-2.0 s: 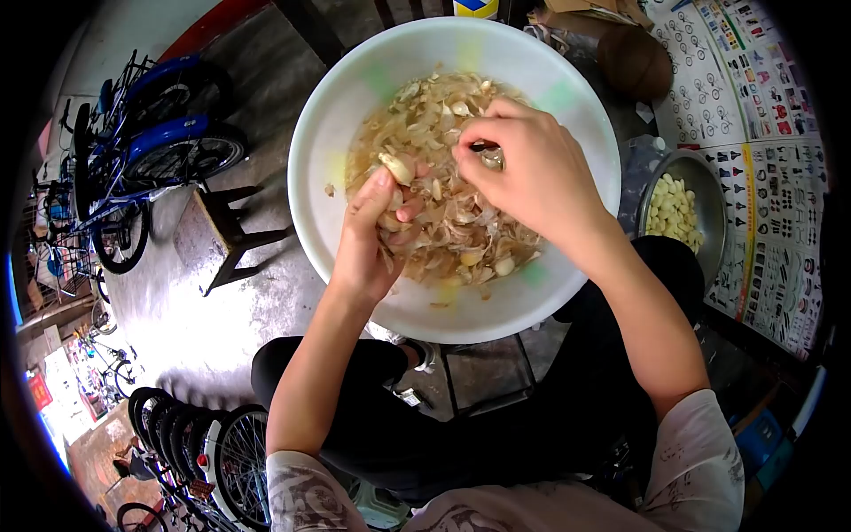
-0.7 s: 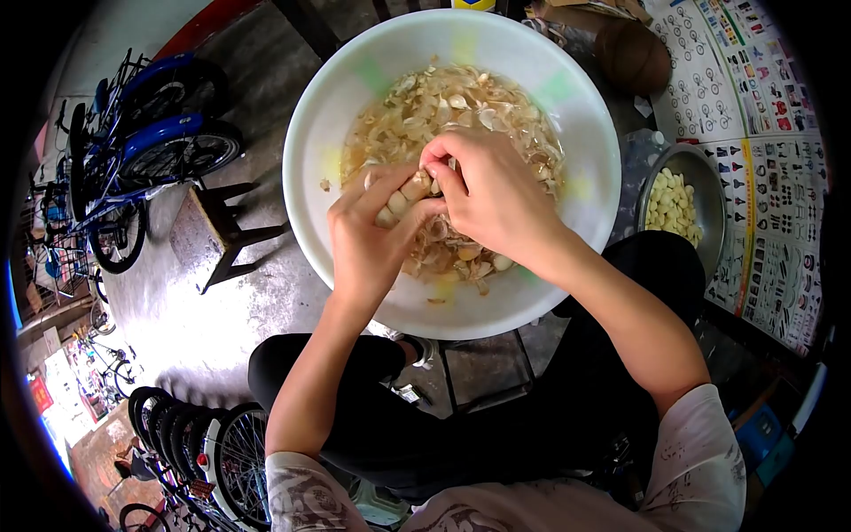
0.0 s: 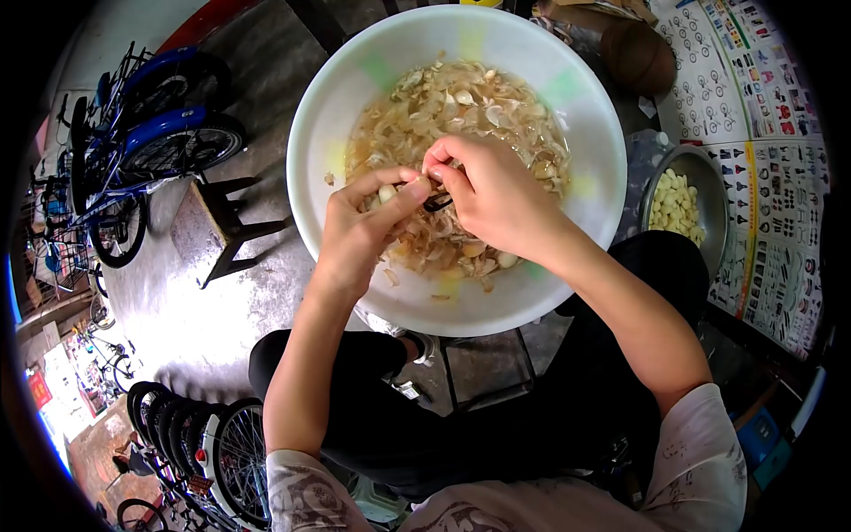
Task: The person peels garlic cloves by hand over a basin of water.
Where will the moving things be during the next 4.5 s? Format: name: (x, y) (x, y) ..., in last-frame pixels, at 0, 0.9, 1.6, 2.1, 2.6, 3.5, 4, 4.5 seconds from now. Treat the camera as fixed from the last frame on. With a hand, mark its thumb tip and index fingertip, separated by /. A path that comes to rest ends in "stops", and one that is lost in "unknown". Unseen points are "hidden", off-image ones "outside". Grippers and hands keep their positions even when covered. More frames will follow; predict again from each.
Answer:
garlic clove: (425, 184) (407, 169) (424, 184) (389, 168) (418, 182) (415, 179) (412, 173) (414, 184)
small metal tool with key ring: (437, 201) (461, 195) (468, 188) (459, 195) (449, 202) (445, 203) (440, 212) (470, 194)
left hand: (421, 195)/(418, 182) (403, 170)/(421, 172) (427, 207)/(414, 170) (362, 162)/(389, 148) (419, 184)/(415, 175) (424, 190)/(411, 164) (422, 187)/(411, 166) (427, 199)/(405, 182)
right hand: (441, 165)/(438, 165) (445, 157)/(439, 157) (439, 176)/(437, 173) (442, 195)/(447, 201) (431, 169)/(425, 168) (438, 163)/(434, 165) (429, 167)/(420, 173) (437, 182)/(442, 176)

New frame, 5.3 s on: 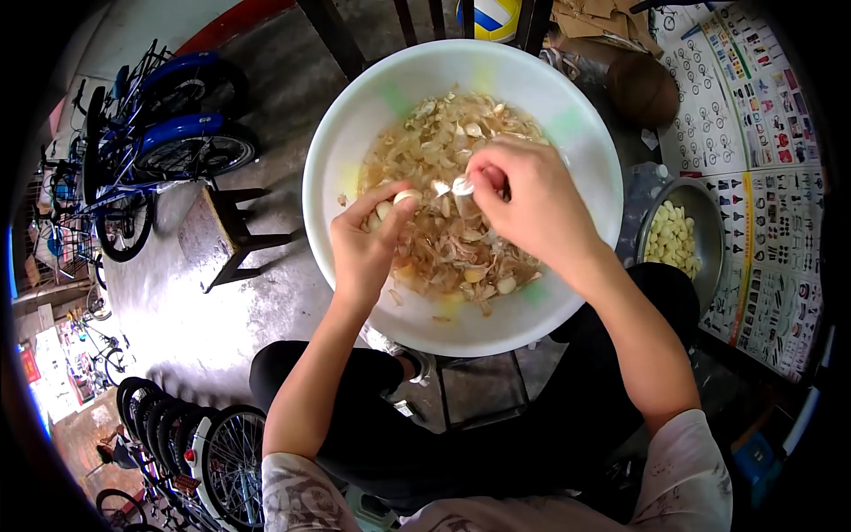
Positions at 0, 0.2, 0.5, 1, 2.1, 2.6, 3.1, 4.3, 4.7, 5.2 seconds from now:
garlic clove: (407, 198) (409, 194) (380, 182) (425, 205) (418, 218) (433, 219) (428, 227) (437, 214) hidden hidden
handful of garlic cloves: (380, 213) (379, 213) (356, 199) (395, 219) hidden hidden (401, 229) hidden hidden (402, 248)
small metal tool with key ring: (494, 211) (499, 207) (506, 202) hidden hidden hidden (463, 245) hidden hidden hidden
left hand: (411, 202)/(406, 187) (415, 201)/(406, 182) (385, 184)/(376, 176) (428, 206)/(425, 202) (418, 211)/(430, 209) (422, 213)/(439, 221) (428, 220)/(440, 216) (426, 205)/(436, 209) (417, 194)/(446, 222) (398, 208)/(426, 191)
right hand: (471, 199)/(478, 203) (489, 167)/(492, 171) (487, 176)/(491, 178) (456, 212)/(453, 195) (460, 215)/(447, 190) (438, 233)/(427, 208) (448, 222)/(432, 219) (458, 224)/(453, 211) (460, 231)/(476, 217) (671, 225)/(679, 200)

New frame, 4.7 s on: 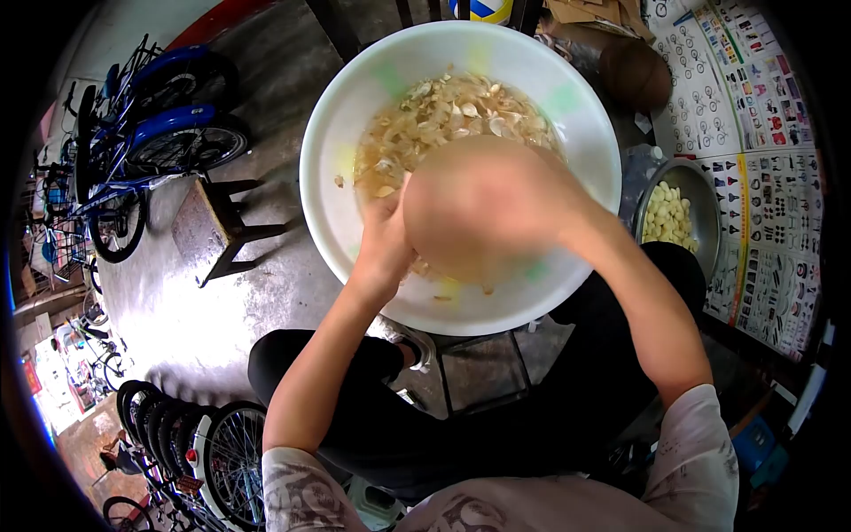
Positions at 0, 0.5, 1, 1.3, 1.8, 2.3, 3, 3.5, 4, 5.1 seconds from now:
garlic clove: hidden (411, 201) (420, 200) (426, 199) (436, 198) (423, 194) (427, 204) (424, 204) (429, 205) (409, 188)
small metal tool with key ring: hidden hidden (488, 224) (485, 214) (479, 197) (474, 180) (465, 210) (459, 231) (468, 224) hidden
left hand: (417, 169)/(446, 198) (398, 183)/(425, 167) (445, 203)/(422, 144) (438, 224)/(442, 177) (439, 213)/(436, 184) (427, 206)/(418, 183) (429, 216)/(424, 194) (429, 215)/(422, 191) (430, 219)/(422, 190) (405, 190)/(417, 193)
right hand: (461, 205)/(477, 191) (672, 195)/(677, 172) (447, 197)/(461, 200) (440, 234)/(462, 220) (449, 202)/(457, 195) (471, 182)/(459, 156) (455, 199)/(449, 197) (448, 200)/(449, 194) (460, 196)/(450, 187) (442, 221)/(440, 215)

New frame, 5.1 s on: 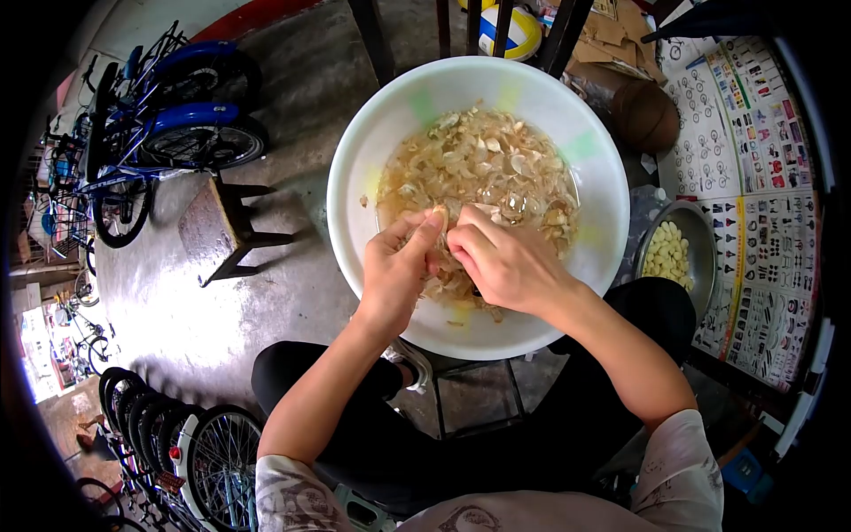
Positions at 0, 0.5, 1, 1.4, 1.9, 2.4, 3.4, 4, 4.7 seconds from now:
garlic clove: (437, 215) (460, 223) (456, 225) (449, 227) (458, 229) (436, 214) (450, 223) stops
small metal tool with key ring: hidden (509, 250) (497, 269) (482, 271) (487, 271) (490, 278) (480, 276) (492, 272) (477, 267)
left hand: (435, 218)/(443, 221) (462, 235)/(463, 218) (458, 243)/(454, 214) (449, 243)/(445, 214) (457, 241)/(452, 215) (436, 219)/(441, 216) (455, 233)/(451, 223) (450, 232)/(442, 212) (451, 223)/(448, 211)
right hand: (466, 250)/(466, 245) (476, 220)/(476, 213) (473, 226)/(471, 217) (464, 226)/(462, 217) (473, 225)/(471, 217) (468, 227)/(468, 218) (469, 224)/(475, 223) (469, 219)/(467, 208) (470, 210)/(470, 206)

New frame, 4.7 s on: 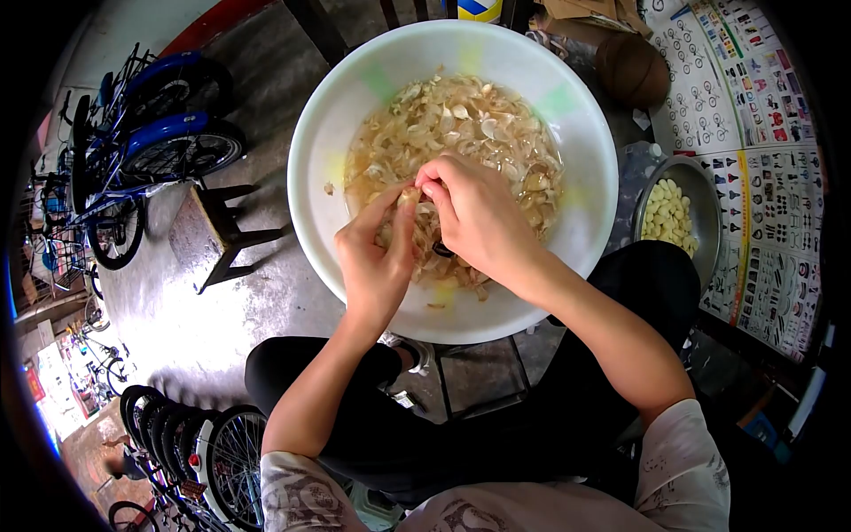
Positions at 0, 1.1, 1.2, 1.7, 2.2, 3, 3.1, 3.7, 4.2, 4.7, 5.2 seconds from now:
garlic clove: (410, 196) (429, 205) (429, 204) (434, 202) (397, 188) (423, 209) (423, 209) (423, 204) (426, 206) (429, 205) (414, 194)
small metal tool with key ring: (443, 247) (488, 244) (487, 245) (466, 251) (466, 246) (492, 254) (493, 255) (485, 263) (479, 269) (487, 264) (477, 279)
left hand: (410, 203)/(409, 189) (423, 208)/(424, 196) (426, 209)/(427, 194) (433, 218)/(424, 193) (397, 193)/(402, 191) (421, 215)/(408, 175) (420, 215)/(406, 178) (422, 219)/(420, 190) (428, 223)/(422, 189) (431, 228)/(425, 186) (416, 209)/(416, 193)
right hand: (429, 186)/(429, 182) (445, 196)/(440, 188) (449, 193)/(444, 191) (447, 188)/(447, 180) (441, 192)/(427, 159) (442, 206)/(433, 192) (441, 209)/(431, 191) (439, 207)/(441, 197) (439, 210)/(447, 202) (442, 205)/(438, 210) (440, 216)/(446, 201)

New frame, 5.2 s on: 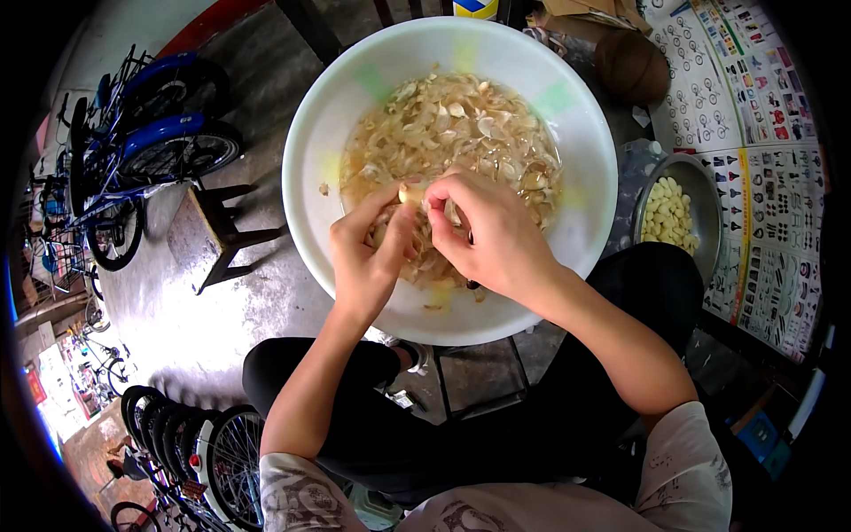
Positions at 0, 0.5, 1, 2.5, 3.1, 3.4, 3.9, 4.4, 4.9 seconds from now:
garlic clove: (408, 194) (415, 204) (425, 213) (418, 202) (418, 203) (418, 202) (417, 198) (415, 201) (414, 211)
small metal tool with key ring: (472, 281) hidden hidden hidden hidden hidden hidden (482, 257) (489, 263)
right hand: (434, 217)/(440, 201) (433, 200)/(439, 191) (436, 206)/(441, 200) (412, 216)/(408, 191) (433, 209)/(445, 204) (436, 203)/(448, 204) (441, 191)/(445, 197) (435, 194)/(436, 199) (439, 199)/(440, 201)

